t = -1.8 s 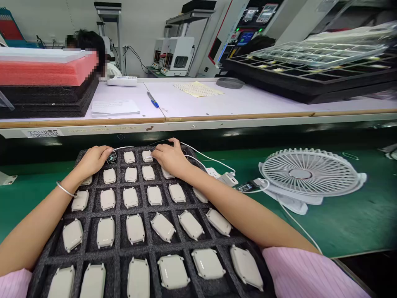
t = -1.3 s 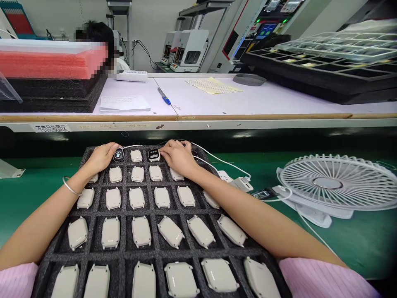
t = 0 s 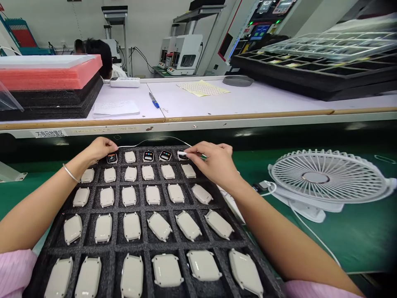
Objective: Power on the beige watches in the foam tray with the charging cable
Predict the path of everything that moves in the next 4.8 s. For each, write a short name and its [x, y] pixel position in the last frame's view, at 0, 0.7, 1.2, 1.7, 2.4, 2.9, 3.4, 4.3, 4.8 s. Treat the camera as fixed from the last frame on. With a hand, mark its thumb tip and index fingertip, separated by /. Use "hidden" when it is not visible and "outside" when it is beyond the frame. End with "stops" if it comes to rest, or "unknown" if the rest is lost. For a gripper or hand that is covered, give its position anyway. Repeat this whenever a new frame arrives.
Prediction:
white charging cable: [171, 138] [183, 141] [144, 146] [143, 147] [151, 149] [161, 154] [154, 149] [163, 148] [158, 145]
white charging cable: [185, 154] [232, 200] [239, 173] [192, 159] [224, 170] [214, 171] hidden hidden [195, 148]
beige smartwatch: [189, 171] [197, 168] [191, 170] stops
left hand: [124, 147]/[119, 152] [133, 148]/[129, 148] [131, 147]/[128, 155] [130, 148]/[128, 155] unknown
right hand: [189, 152]/[185, 155] [206, 165]/[198, 167] [199, 165]/[193, 169] [199, 158]/[193, 162] [175, 164]/[172, 170] [174, 165]/[170, 167] [177, 165]/[172, 169] [180, 148]/[176, 146] [198, 151]/[194, 152]

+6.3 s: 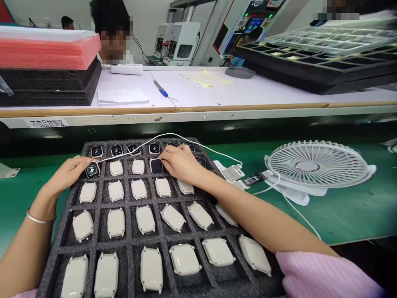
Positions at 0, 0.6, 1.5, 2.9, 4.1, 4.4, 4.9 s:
white charging cable: [171, 134] [168, 135] [165, 136] [171, 133] [177, 127] [175, 127] [185, 129]
white charging cable: hidden hidden [140, 162] hidden hidden [246, 195] [274, 222]
left hand: [95, 159]/[99, 163] [95, 160]/[99, 166] [94, 160]/[95, 171] [105, 156]/[102, 158] [119, 158]/[112, 168] [119, 158]/[115, 167] [125, 158]/[117, 164]
right hand: [163, 159]/[160, 163] [159, 163]/[155, 168] [143, 164]/[137, 165] [146, 160]/[142, 165] [145, 158]/[142, 165] [197, 143]/[190, 146] [227, 178]/[218, 184]

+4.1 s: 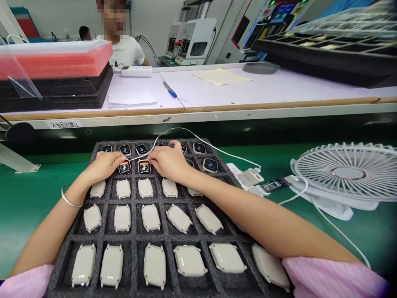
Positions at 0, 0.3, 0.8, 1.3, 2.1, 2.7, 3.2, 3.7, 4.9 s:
white charging cable: [185, 129] [183, 128] [195, 131] [185, 139] [170, 152] [171, 144] [178, 147] [178, 149] hidden
white charging cable: hidden [258, 200] [295, 234] [294, 241] [283, 237] [234, 168] [205, 189] hidden hidden
beige smartwatch: [221, 191] [221, 191] [225, 188] [228, 186] [226, 189] [230, 187] stops
right hand: [153, 159]/[150, 166] [205, 144]/[198, 148] [240, 183]/[230, 189] [237, 176]/[228, 181] [233, 182]/[222, 182] [243, 169]/[236, 173] [213, 187]/[207, 190] [202, 183]/[197, 185] [208, 177]/[205, 185]

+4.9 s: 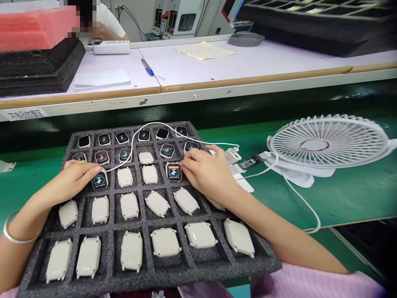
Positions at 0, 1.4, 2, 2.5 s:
white charging cable: hidden [158, 125] [166, 124] [165, 121]
right hand: [186, 160]/[184, 168] [159, 167]/[157, 173] stops

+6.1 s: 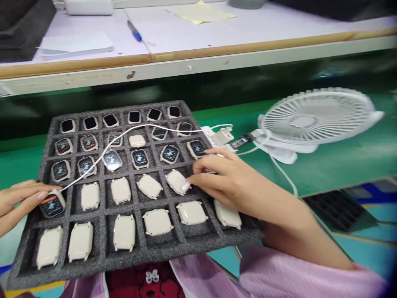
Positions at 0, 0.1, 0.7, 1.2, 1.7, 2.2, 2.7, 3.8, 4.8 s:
white charging cable: hidden [147, 127] [134, 130] [141, 126] [146, 124] [145, 124] [135, 129] [145, 126] [153, 116]
white charging cable: [187, 187] [191, 186] hidden hidden hidden [181, 161] [154, 190] [232, 183] [237, 185]
beige smartwatch: [90, 196] [90, 196] [89, 199] [85, 195] [83, 198] stops
beige smartwatch: [120, 190] [120, 190] [120, 190] [120, 190] [120, 190] [120, 190] [120, 190] [120, 190] [114, 178]
beige smartwatch: [150, 186] [150, 186] [150, 186] [150, 186] [150, 186] [150, 186] [153, 196] [147, 188] [146, 188]
beige smartwatch: [177, 182] [186, 187] [178, 184] stops
right hand: [201, 177]/[191, 185] [199, 179]/[192, 186] [185, 177]/[182, 177] [187, 170]/[185, 178] [188, 165]/[189, 177] [191, 156]/[189, 167] [159, 182]/[158, 190] [156, 173]/[156, 181] [160, 173]/[158, 181]

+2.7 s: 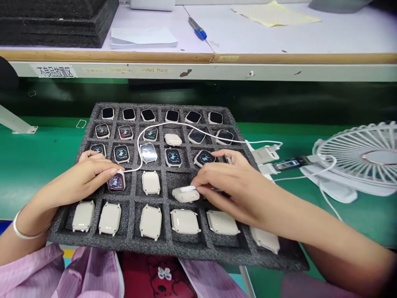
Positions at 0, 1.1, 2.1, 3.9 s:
white charging cable: [181, 124] [192, 123] [207, 113] [190, 155]
white charging cable: [189, 189] [287, 202] [292, 205] [285, 248]
beige smartwatch: [151, 183] [151, 183] [150, 168] [147, 182]
beige smartwatch: [185, 195] [176, 186] stops
left hand: [118, 172]/[124, 177] [120, 163]/[114, 163] [153, 169]/[152, 163] [60, 201]/[66, 193]
right hand: [197, 181]/[192, 189] [191, 173]/[187, 181] [194, 173]/[189, 181] [277, 245]/[261, 245]

